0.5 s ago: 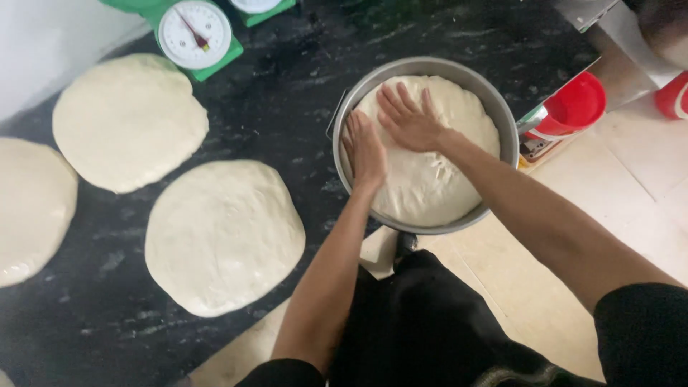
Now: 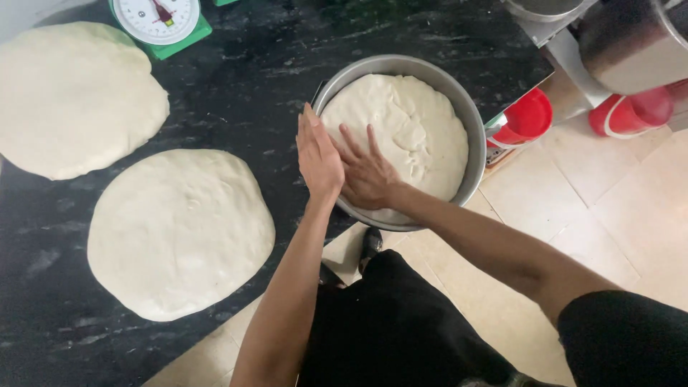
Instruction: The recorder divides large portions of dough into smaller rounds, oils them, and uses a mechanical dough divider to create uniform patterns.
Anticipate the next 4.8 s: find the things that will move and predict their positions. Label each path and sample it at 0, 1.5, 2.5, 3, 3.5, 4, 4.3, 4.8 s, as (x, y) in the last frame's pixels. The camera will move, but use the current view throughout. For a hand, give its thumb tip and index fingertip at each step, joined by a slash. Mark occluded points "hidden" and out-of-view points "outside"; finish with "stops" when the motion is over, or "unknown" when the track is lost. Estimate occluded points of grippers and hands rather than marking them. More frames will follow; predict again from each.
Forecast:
round metal pan with dough: (398, 143) (435, 126) (414, 134) (410, 131) (407, 135) (429, 94) (461, 59) (452, 48)
left hand: (317, 123)/(310, 107) (342, 125)/(334, 102) (388, 218)/(349, 225) (385, 232)/(351, 236) (477, 173)/(440, 194) (499, 150)/(457, 161) (505, 122)/(457, 133) (421, 110)/(395, 101)
right hand: (336, 172)/(328, 134) (386, 115)/(366, 81) (355, 162)/(326, 128) (406, 215)/(366, 206) (329, 100)/(307, 91) (463, 43)/(470, 35) (534, 54)/(536, 47) (506, 54)/(510, 75)

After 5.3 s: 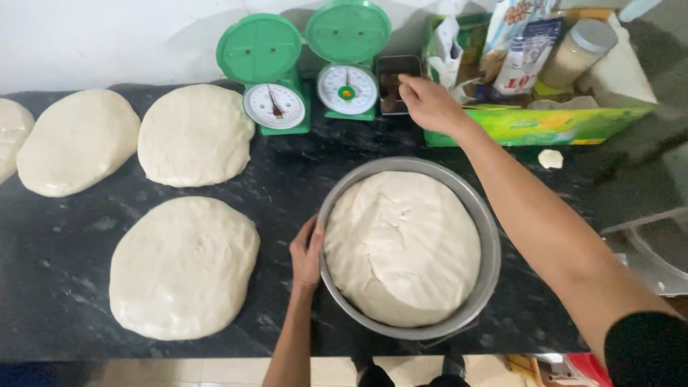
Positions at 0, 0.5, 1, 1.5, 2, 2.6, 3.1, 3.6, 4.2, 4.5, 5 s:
round metal pan with dough: (409, 248) (403, 238) (403, 240) (403, 240) (403, 240) (403, 240) (403, 240) (432, 253) outside outside outside
left hand: (317, 226)/(319, 216) (320, 221)/(323, 213) (287, 181)/(309, 164) (387, 188)/(408, 163) (377, 218)/(373, 187) (401, 229)/(394, 197) (382, 275)/(374, 244) (362, 270)/(353, 245) (652, 338)/(644, 310) outside outside/(676, 228)
right hand: (405, 87)/(405, 79) (396, 83)/(402, 87) (407, 52)/(398, 62) (399, 189)/(402, 152) (383, 237)/(388, 200) (405, 218)/(403, 187) (380, 213)/(385, 180) (528, 319)/(599, 309) outside outside outside

